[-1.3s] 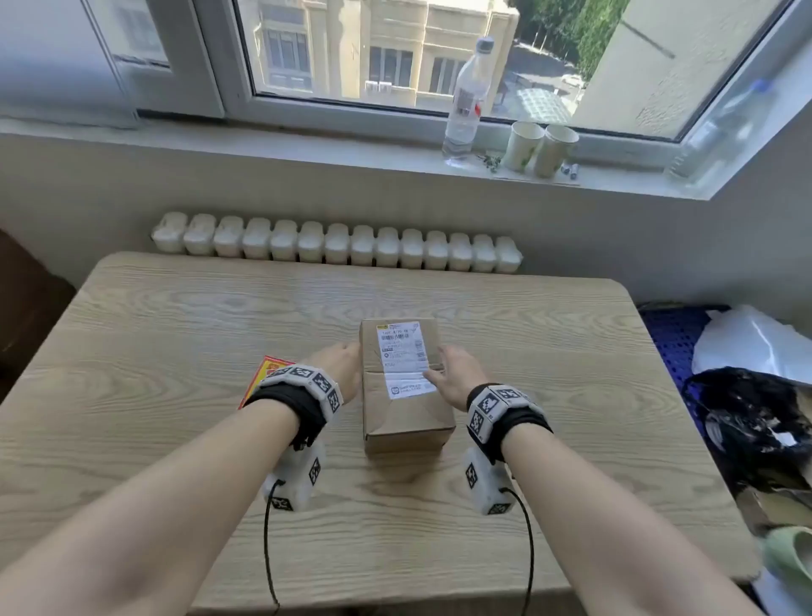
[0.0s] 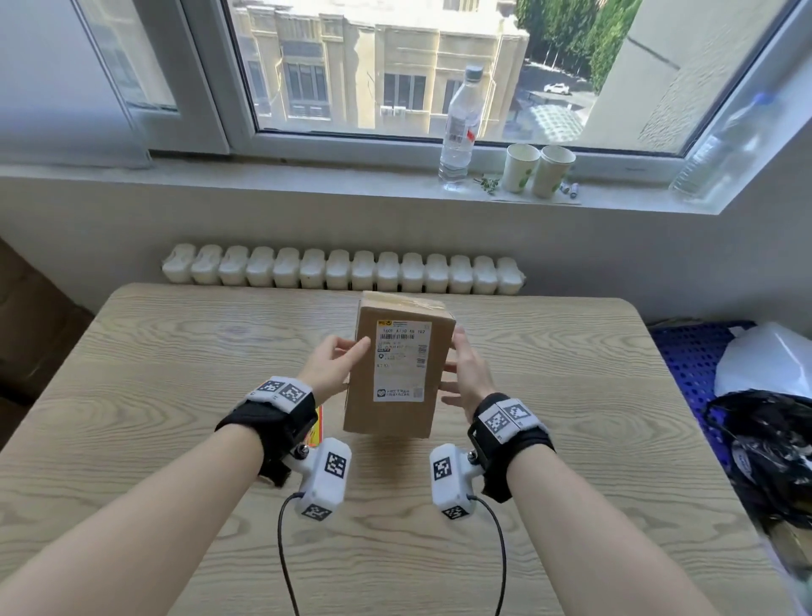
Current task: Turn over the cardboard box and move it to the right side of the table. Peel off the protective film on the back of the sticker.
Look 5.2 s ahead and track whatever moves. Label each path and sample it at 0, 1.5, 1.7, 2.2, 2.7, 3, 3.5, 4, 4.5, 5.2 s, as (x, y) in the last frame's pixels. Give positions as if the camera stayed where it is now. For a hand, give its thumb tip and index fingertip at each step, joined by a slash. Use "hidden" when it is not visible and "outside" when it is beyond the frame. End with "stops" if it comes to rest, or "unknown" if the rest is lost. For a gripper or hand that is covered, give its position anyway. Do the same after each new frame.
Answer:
small cardboard box: (398, 365) (417, 368) stops
yellow and red fragile sticker: hidden (263, 449) (263, 449) (255, 443) (270, 436) (271, 429) (270, 406) (267, 379) (250, 373) (256, 379)
left hand: (367, 337)/(362, 348) (243, 372)/(248, 346) (203, 406)/(212, 377) (198, 473)/(218, 445) (217, 468)/(239, 445) (216, 461)/(238, 439) (234, 397)/(247, 371) (259, 332)/(246, 354) (241, 341)/(236, 362) (254, 332)/(247, 353)
right hand: (455, 323)/(437, 338) (326, 357)/(325, 328) (271, 392)/(271, 362) (242, 470)/(258, 442) (267, 474)/(267, 446) (268, 455)/(271, 447) (287, 396)/(283, 397) (278, 380)/(265, 367) (253, 386)/(248, 352) (262, 362)/(257, 350)

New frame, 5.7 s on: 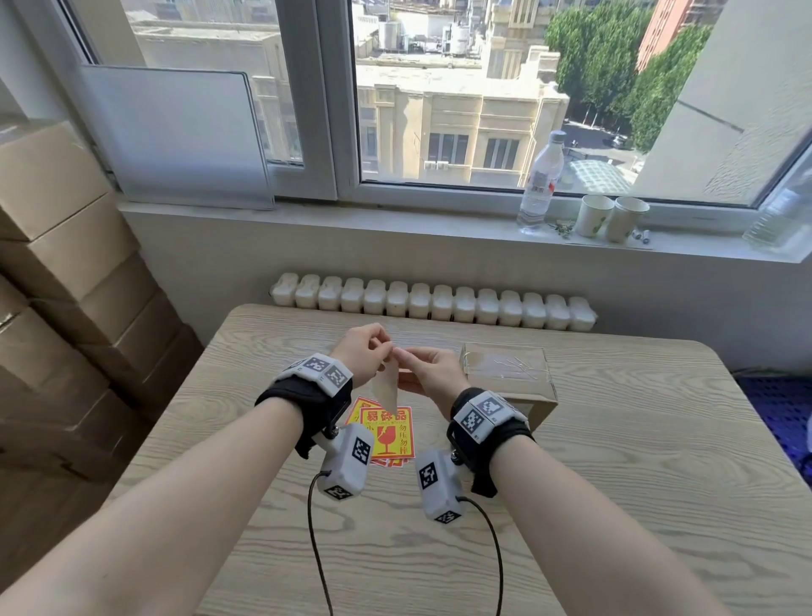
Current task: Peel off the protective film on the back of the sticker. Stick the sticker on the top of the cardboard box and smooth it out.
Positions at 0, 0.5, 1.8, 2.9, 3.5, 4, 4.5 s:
yellow and red fragile sticker: (386, 381) (378, 384) (420, 345) (395, 397) (404, 375) (417, 325) (484, 336)
white sticker backing film: hidden hidden (346, 375) (364, 441) stops
left hand: (393, 341)/(392, 350) (396, 347)/(387, 354) (309, 372)/(312, 372) (357, 397)/(359, 407) (389, 360)/(390, 366) (384, 317)/(387, 318) (450, 329)/(450, 332)
right hand: (393, 350)/(386, 355) (391, 348)/(388, 354) (452, 324)/(444, 326) (405, 374)/(400, 381) (395, 363)/(397, 369) (433, 333)/(438, 337) (517, 336)/(519, 344)

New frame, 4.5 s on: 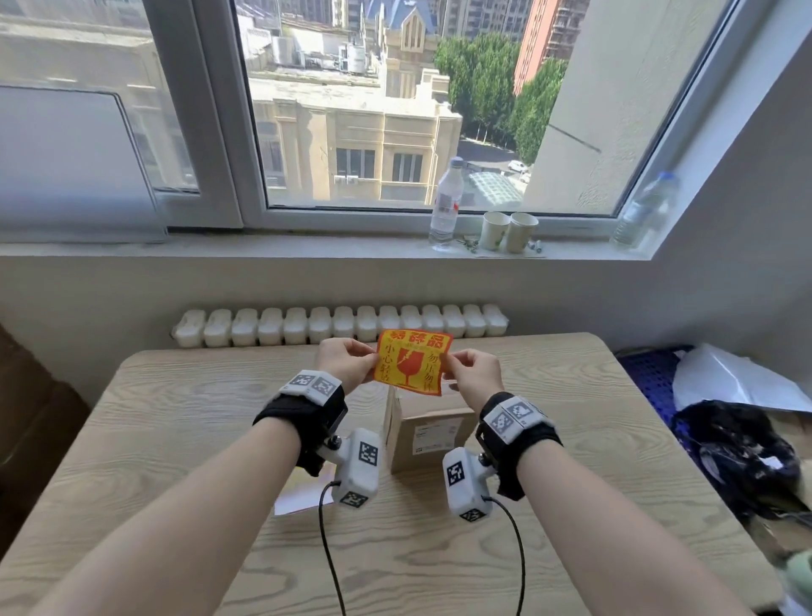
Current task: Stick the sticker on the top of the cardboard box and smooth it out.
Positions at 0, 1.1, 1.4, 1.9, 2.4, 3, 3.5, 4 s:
yellow and red fragile sticker: (411, 361) (433, 383) (432, 385) (432, 386) (434, 388) (426, 390) (425, 391) (432, 392)
left hand: (378, 357)/(377, 361) (415, 389)/(408, 401) (415, 387)/(409, 398) (417, 388)/(402, 393) (437, 388)/(425, 360) (428, 392)/(417, 361) (427, 406)/(414, 373) (431, 399)/(416, 373)
right hand: (441, 355)/(444, 363) (459, 372)/(461, 381) (457, 374)/(459, 384) (455, 373)/(465, 381) (441, 387)/(442, 358) (428, 386)/(424, 358) (427, 398)/(427, 366) (445, 389)/(448, 360)

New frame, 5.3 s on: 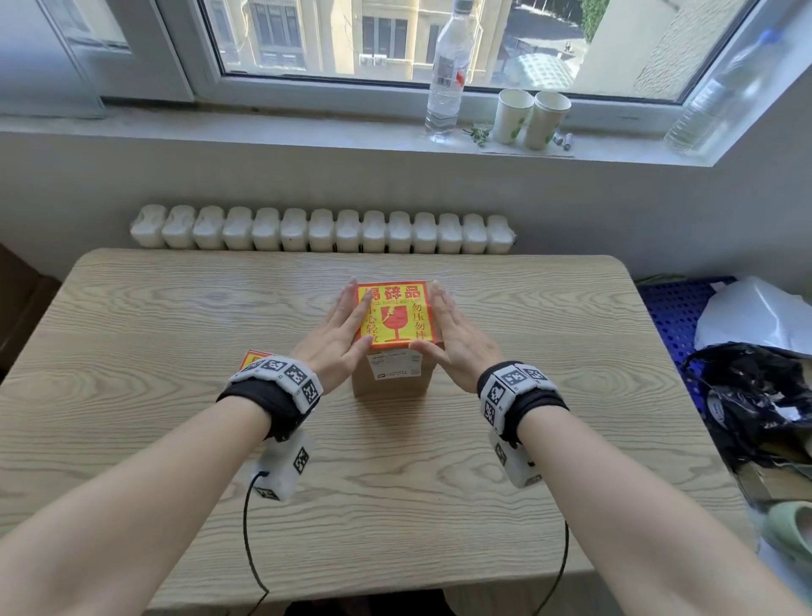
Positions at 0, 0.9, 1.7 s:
left hand: (371, 335)/(369, 290) (364, 376)/(364, 354) (352, 369)/(355, 357)
right hand: (411, 342)/(431, 287) (422, 379)/(423, 343) (426, 385)/(429, 353)

